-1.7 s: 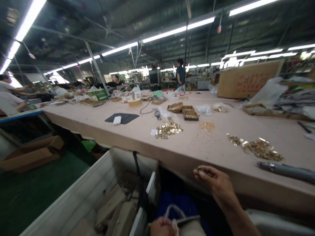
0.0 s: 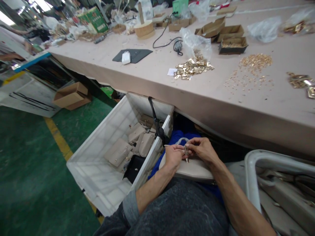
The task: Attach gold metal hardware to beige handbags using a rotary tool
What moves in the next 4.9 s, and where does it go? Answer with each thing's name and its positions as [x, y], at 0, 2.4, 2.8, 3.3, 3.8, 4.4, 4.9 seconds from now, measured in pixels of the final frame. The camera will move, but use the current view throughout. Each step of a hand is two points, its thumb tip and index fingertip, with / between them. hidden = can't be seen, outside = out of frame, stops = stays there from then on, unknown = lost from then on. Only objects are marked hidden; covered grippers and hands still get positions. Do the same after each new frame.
beige handbag: [191, 168] [182, 166] [191, 169] stops
left hand: [188, 150]/[185, 148] [189, 147]/[191, 148] [187, 148]/[189, 152] [186, 149]/[187, 154] [188, 152]/[189, 153] [189, 155]/[188, 153] [185, 153]/[187, 150]

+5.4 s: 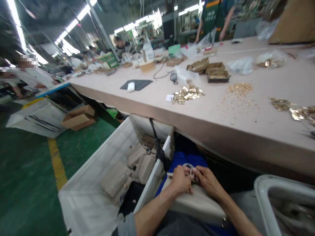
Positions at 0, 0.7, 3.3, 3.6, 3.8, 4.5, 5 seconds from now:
beige handbag: [194, 202] [193, 198] hidden [192, 180] [191, 193] [189, 195] [190, 195]
gold metal clasp plate: [192, 174] [188, 175] hidden [185, 172] stops
gold metal backing plate: hidden hidden [189, 102] [192, 139] [192, 153] [185, 167] [187, 167]
left hand: [194, 176]/[196, 178] [191, 183]/[191, 182] unknown
right hand: [192, 169]/[196, 179] [184, 170]/[190, 180] [192, 100]/[193, 101] [196, 138]/[195, 138] [193, 156]/[194, 154] [188, 168]/[185, 165] [189, 166]/[186, 164]

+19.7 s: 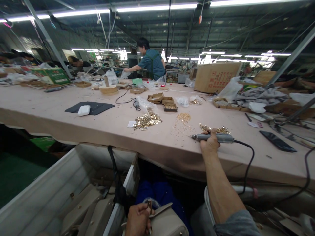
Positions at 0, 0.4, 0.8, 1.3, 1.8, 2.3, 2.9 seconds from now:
beige handbag: [164, 222] [164, 222] [164, 223] [164, 223] [165, 223] [164, 224] [163, 230]
grey corded rotary tool: [214, 138] [213, 137] [213, 137] [213, 138] [215, 139] [215, 139] [222, 143]
right hand: [215, 126]/[213, 132] [214, 126]/[212, 132] [214, 126]/[212, 132] [215, 126]/[212, 132] [218, 127]/[215, 132] [218, 128]/[213, 133] [217, 133]/[215, 137]

